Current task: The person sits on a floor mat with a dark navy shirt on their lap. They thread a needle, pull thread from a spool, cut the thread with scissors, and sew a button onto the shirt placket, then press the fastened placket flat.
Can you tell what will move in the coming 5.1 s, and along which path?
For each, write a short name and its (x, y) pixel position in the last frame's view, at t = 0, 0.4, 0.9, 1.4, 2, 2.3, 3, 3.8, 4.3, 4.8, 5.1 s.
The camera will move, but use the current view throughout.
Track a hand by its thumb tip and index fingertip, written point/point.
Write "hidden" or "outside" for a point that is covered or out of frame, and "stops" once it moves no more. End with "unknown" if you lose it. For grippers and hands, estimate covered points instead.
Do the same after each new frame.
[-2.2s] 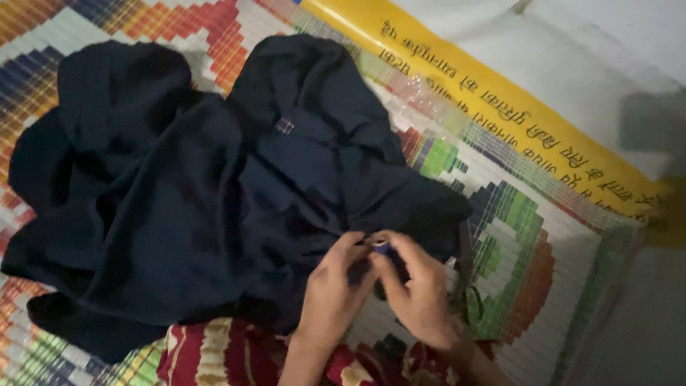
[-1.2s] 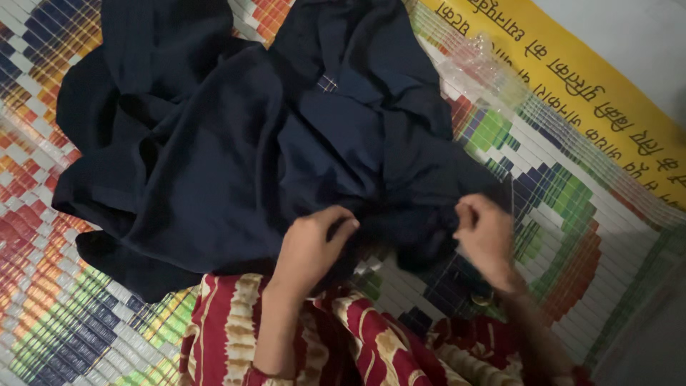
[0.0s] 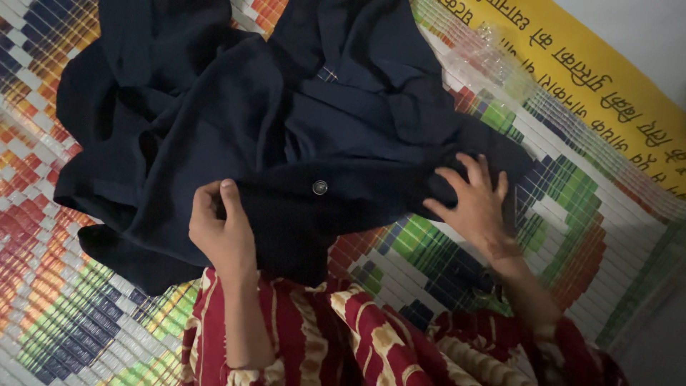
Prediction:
dark navy shirt: (279, 139) (273, 140) (283, 141) (287, 144) (287, 143) (304, 139) (310, 140) (325, 158) (301, 154) (298, 161) (298, 161)
left hand: (225, 180)/(230, 188) (284, 194)/(270, 186) (302, 218)/(297, 201) (368, 238)/(363, 201) (299, 198)/(289, 179) (315, 203)/(282, 153) (302, 219)/(244, 186) (217, 215)/(209, 233) (187, 235)/(167, 248) (346, 206)/(357, 188) (376, 208)/(382, 189)
right hand: (429, 205)/(441, 175) (532, 150)/(528, 151) (626, 165)/(636, 140) (405, 210)/(385, 190) (356, 253)/(358, 236) (353, 226)/(357, 200) (574, 118)/(587, 104) (367, 232)/(371, 202) (409, 217)/(410, 210) (394, 233)/(395, 223) (396, 242)/(399, 233)

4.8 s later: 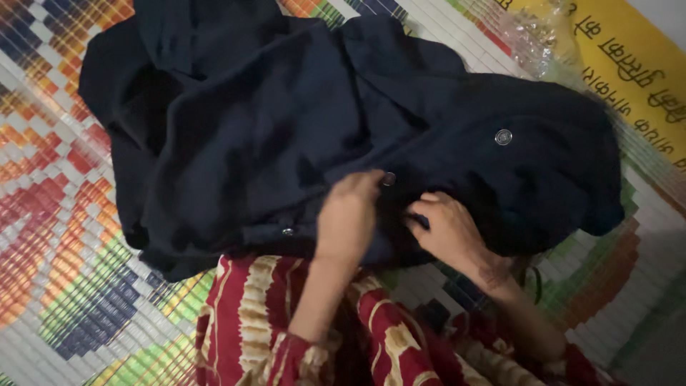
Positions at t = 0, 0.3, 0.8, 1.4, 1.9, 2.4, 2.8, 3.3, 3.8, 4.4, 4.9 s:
left hand: (362, 193)/(374, 174) (391, 195)/(398, 176) (394, 188)/(392, 174) (402, 199)/(414, 197) (393, 181)/(415, 187) (410, 198)/(419, 181) (414, 204)/(415, 172) (416, 219)/(418, 196) (427, 219)/(426, 197) (418, 209)/(424, 194) (424, 218)/(423, 195)
right hand: (408, 221)/(410, 212) (411, 231)/(414, 221) (416, 231)/(415, 218) (445, 220)/(427, 204) (454, 214)/(452, 200) (446, 226)/(441, 217) (438, 224)/(437, 210) (443, 212)/(444, 197) (444, 207)/(443, 192) (443, 205)/(444, 193) (441, 209)/(439, 184)

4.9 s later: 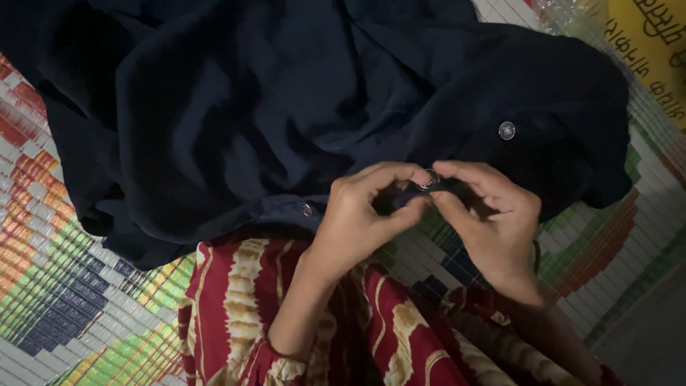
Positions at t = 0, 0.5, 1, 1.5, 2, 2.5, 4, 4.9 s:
left hand: (422, 202)/(422, 175) (415, 189)/(421, 181) (410, 180)/(395, 171) (417, 188)/(398, 178) (414, 181)/(426, 173) (391, 189)/(416, 178) (435, 191)/(421, 166) (423, 189)/(432, 189)
right hand: (440, 190)/(440, 163) (440, 187)/(435, 169) (443, 185)/(434, 178) (442, 191)/(437, 184) (447, 186)/(445, 175) (442, 188)/(436, 182) (446, 186)/(444, 173) (450, 193)/(444, 189)

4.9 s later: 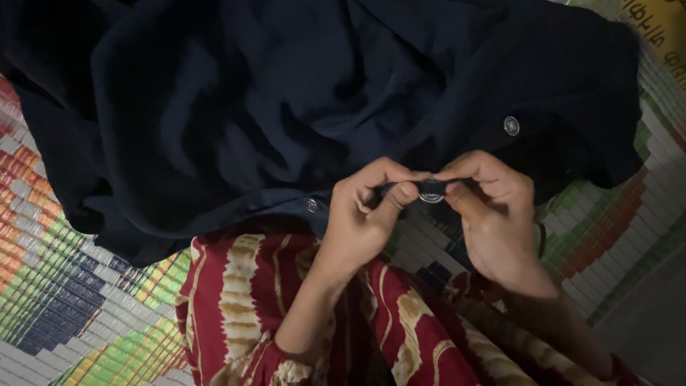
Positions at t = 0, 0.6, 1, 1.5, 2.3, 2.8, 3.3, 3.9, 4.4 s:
left hand: (416, 182)/(425, 182) (419, 185)/(426, 193) (417, 181)/(421, 185) (403, 174)/(409, 178) (413, 184)/(420, 185) (415, 187)/(423, 194) (399, 186)/(418, 177) (404, 204)/(425, 188) (404, 171)/(410, 164)
right hand: (444, 184)/(438, 181) (445, 184)/(441, 184) (429, 195)/(435, 181) (418, 202)/(423, 182) (439, 192)/(436, 195) (438, 195)/(436, 197) (438, 189)/(437, 191) (446, 177)/(435, 189) (437, 179)/(442, 162)

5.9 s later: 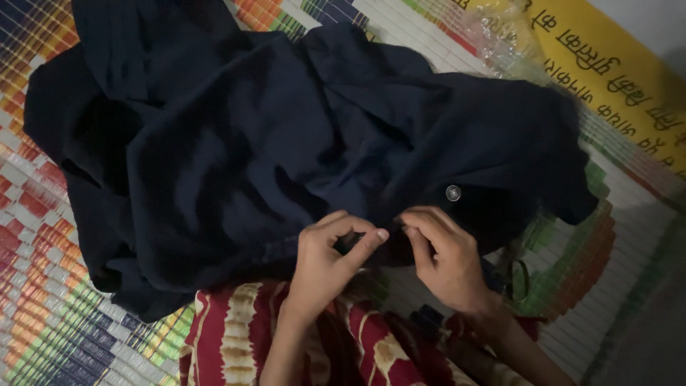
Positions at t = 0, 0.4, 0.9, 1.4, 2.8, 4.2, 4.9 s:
dark navy shirt: (289, 161) (283, 166) (276, 165) (267, 159) (271, 166) (277, 162) (281, 158)
left hand: (383, 234)/(377, 234) (346, 231)/(340, 233) (283, 211)/(268, 217) (370, 226)/(383, 205) (369, 206)/(367, 195) (392, 223)/(394, 215) (387, 222)/(393, 217)
right hand: (412, 227)/(403, 215) (417, 209)/(409, 200) (381, 239)/(374, 226) (385, 244)/(376, 234) (430, 227)/(424, 222) (404, 223)/(401, 211) (407, 217)/(401, 215)

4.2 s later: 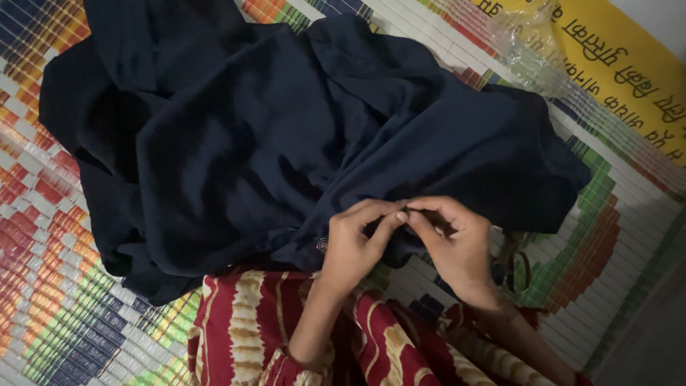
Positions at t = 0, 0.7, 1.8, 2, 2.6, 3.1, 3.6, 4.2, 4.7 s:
left hand: (401, 213)/(403, 205) (396, 212)/(402, 207) (407, 212)/(410, 205) (411, 213)/(414, 209) (403, 204)/(407, 199) (405, 212)/(410, 205) (408, 215)/(414, 213) (400, 209)/(408, 212) (398, 209)/(404, 209)
right hand: (413, 214)/(410, 202) (416, 208)/(410, 206) (434, 205)/(425, 213) (442, 207)/(432, 216) (417, 220)/(419, 207) (433, 214)/(426, 215) (433, 224)/(437, 219) (431, 214)/(426, 217) (429, 219)/(423, 220)

